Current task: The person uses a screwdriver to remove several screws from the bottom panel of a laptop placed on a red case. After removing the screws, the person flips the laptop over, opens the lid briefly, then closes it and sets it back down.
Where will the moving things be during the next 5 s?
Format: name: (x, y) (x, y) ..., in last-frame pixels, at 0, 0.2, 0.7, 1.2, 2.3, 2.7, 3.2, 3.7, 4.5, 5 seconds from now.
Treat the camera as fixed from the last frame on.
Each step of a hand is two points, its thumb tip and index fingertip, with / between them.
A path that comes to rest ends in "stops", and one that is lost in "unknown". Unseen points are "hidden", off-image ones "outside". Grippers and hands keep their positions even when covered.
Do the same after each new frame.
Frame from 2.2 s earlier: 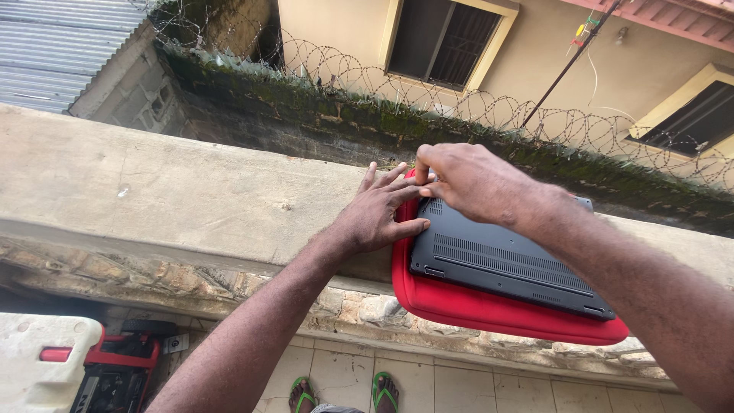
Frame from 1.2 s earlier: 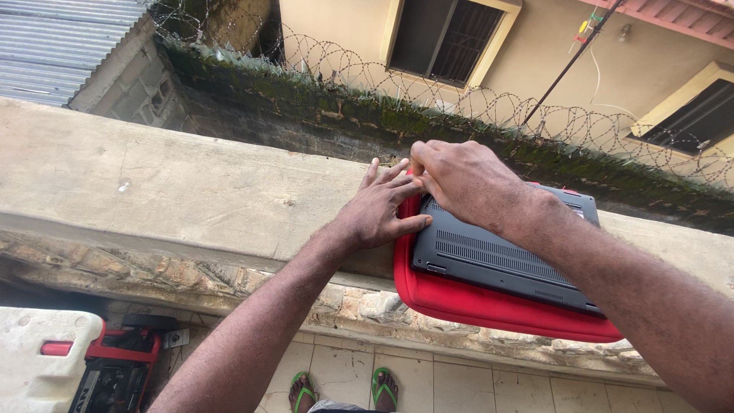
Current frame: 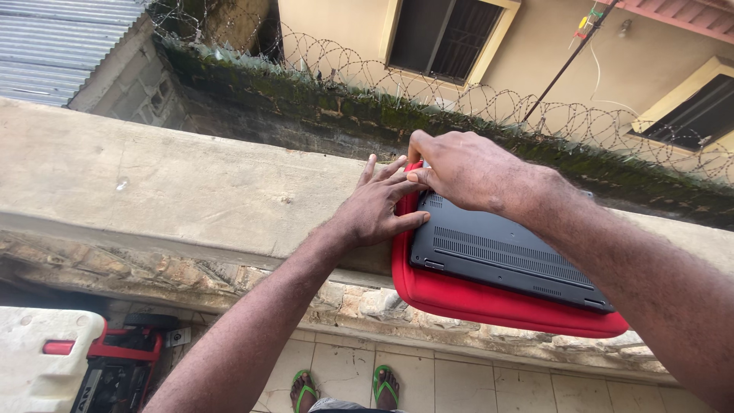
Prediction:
thin metal screwdriver: hidden hidden hidden hidden hidden hidden (487, 169) (566, 230) (672, 277) (705, 280)
left hand: (429, 221)/(430, 183) (430, 223)/(430, 184) (430, 221)/(431, 181) (432, 220)/(432, 180) (432, 222)/(430, 178) (434, 220)/(435, 181) (431, 203)/(435, 191) (513, 284)/(499, 227) (425, 251)/(437, 226) (521, 290)/(491, 230)
right hand: (417, 176)/(425, 165) (423, 171)/(419, 154) (414, 184)/(417, 162) (418, 181)/(417, 166) (427, 186)/(416, 162) (425, 189)/(418, 159) (505, 180)/(494, 176) (571, 241)/(563, 230) (678, 292)/(671, 284) (707, 293)/(705, 279)

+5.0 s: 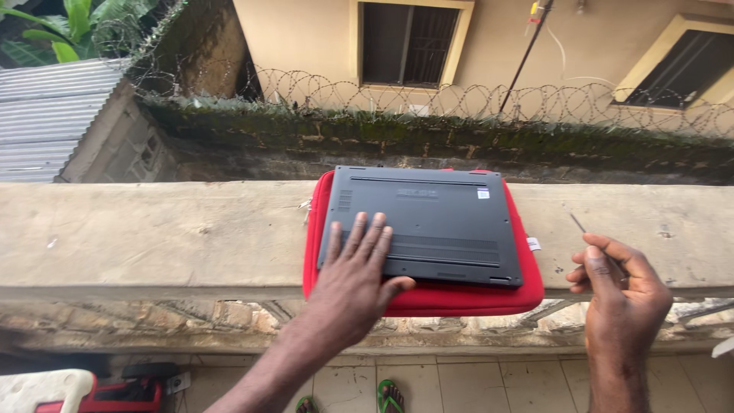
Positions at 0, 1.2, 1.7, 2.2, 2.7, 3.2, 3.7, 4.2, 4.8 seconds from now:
thin metal screwdriver: (589, 239) (617, 255) (552, 239) (661, 235) (625, 229) (621, 224) (628, 231) (624, 230) (620, 228)
left hand: (410, 279)/(383, 226) (493, 204)/(475, 170) (491, 192)/(469, 180) (473, 182)/(461, 174) stops
right hand: (592, 251)/(590, 238) (621, 266)/(617, 255) (554, 252)/(546, 239) (663, 254)/(647, 241) (613, 244)/(608, 238) (600, 238)/(604, 239) (608, 247)/(608, 238) (609, 246)/(608, 243) (604, 247)/(608, 247)

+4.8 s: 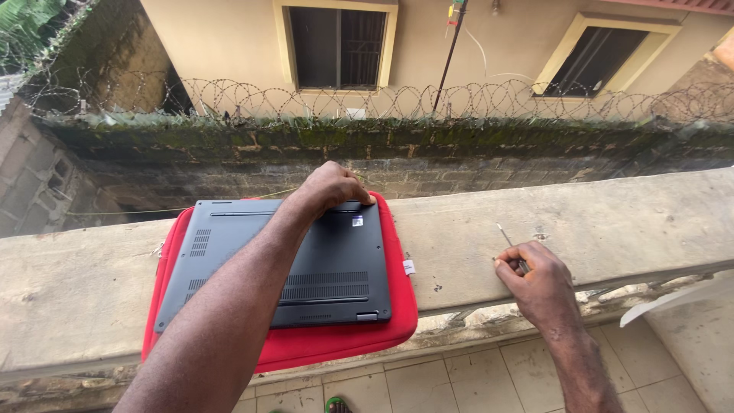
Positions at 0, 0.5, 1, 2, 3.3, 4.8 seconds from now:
thin metal screwdriver: (510, 244) (522, 239) (414, 210) (363, 173) (369, 181) (365, 187)
right hand: (497, 265)/(502, 264) (502, 253)/(508, 252) (391, 207)/(394, 205) (372, 205)/(369, 192) (377, 213)/(372, 197) (378, 215)/(369, 197)

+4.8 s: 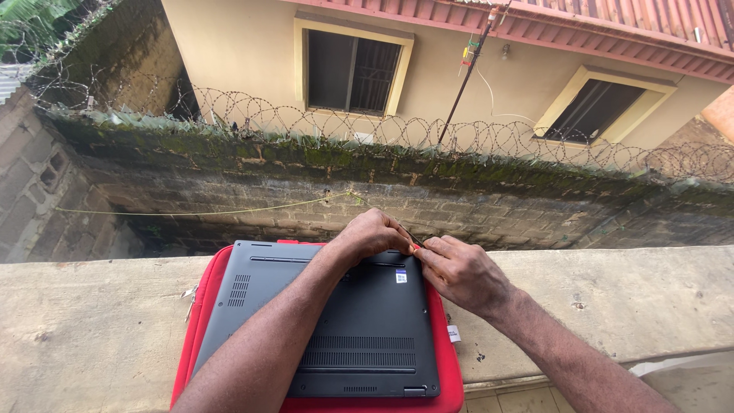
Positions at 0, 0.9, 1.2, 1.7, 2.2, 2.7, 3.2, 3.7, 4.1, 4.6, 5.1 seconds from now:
thin metal screwdriver: (413, 237) (416, 239) (470, 259) (559, 293) (545, 303) (463, 242) (316, 233) (192, 216) (206, 212) (209, 220) (254, 226)
left hand: (405, 250)/(408, 245) (405, 250)/(408, 245) (406, 251)/(409, 244) (396, 221)/(394, 222) (405, 205)/(401, 204) (435, 272)/(445, 276) (296, 268)/(307, 267) (182, 249)/(197, 250) (202, 239)/(214, 248) (214, 242)/(220, 252) (228, 257)/(242, 244)
right hand: (424, 268)/(417, 249) (427, 271)/(422, 252) (456, 261)/(452, 252) (546, 315)/(543, 309) (528, 320)/(534, 322) (453, 273)/(452, 265) (306, 273)/(306, 261) (181, 252)/(188, 244) (196, 249)/(203, 240) (205, 247)/(210, 241) (240, 245)/(249, 239)

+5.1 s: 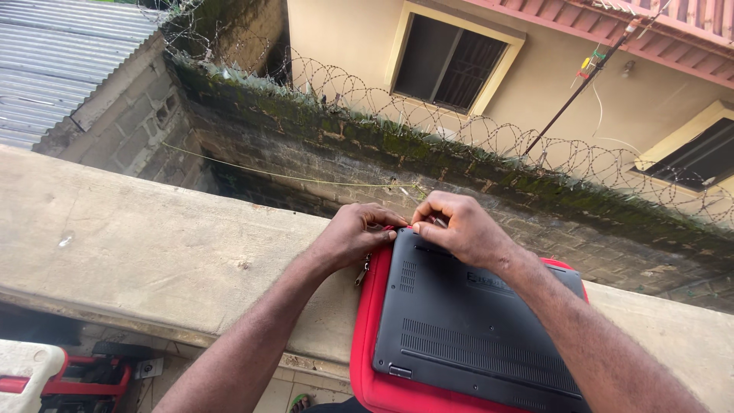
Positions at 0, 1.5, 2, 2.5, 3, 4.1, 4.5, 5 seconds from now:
thin metal screwdriver: (434, 213) (397, 216) (402, 216) (407, 211) (425, 217) (413, 222) (403, 224) (402, 221)
right hand: (420, 229)/(423, 225) (411, 244)/(402, 233) (413, 243)/(404, 232) (416, 238)/(406, 226) (441, 222)/(428, 216) (434, 215)/(414, 217) (407, 220)/(401, 214) (377, 201)/(403, 201)

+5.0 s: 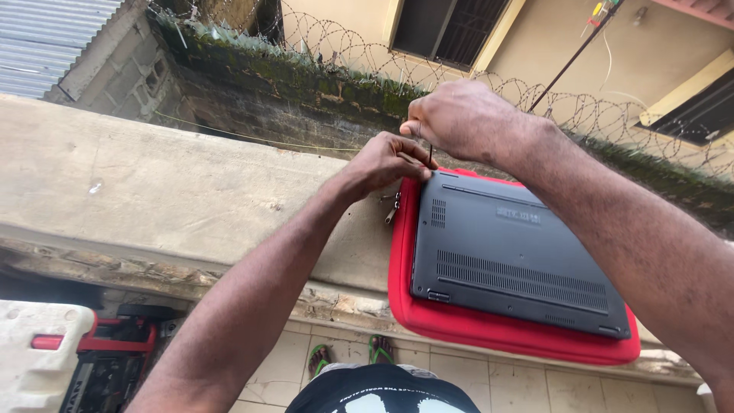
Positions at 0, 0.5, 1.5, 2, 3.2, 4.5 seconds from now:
right hand: (406, 131)/(429, 132) (408, 140)/(418, 127) (426, 150)/(428, 121) (427, 145)/(416, 130) (429, 152)/(423, 129) (437, 146)/(428, 128)

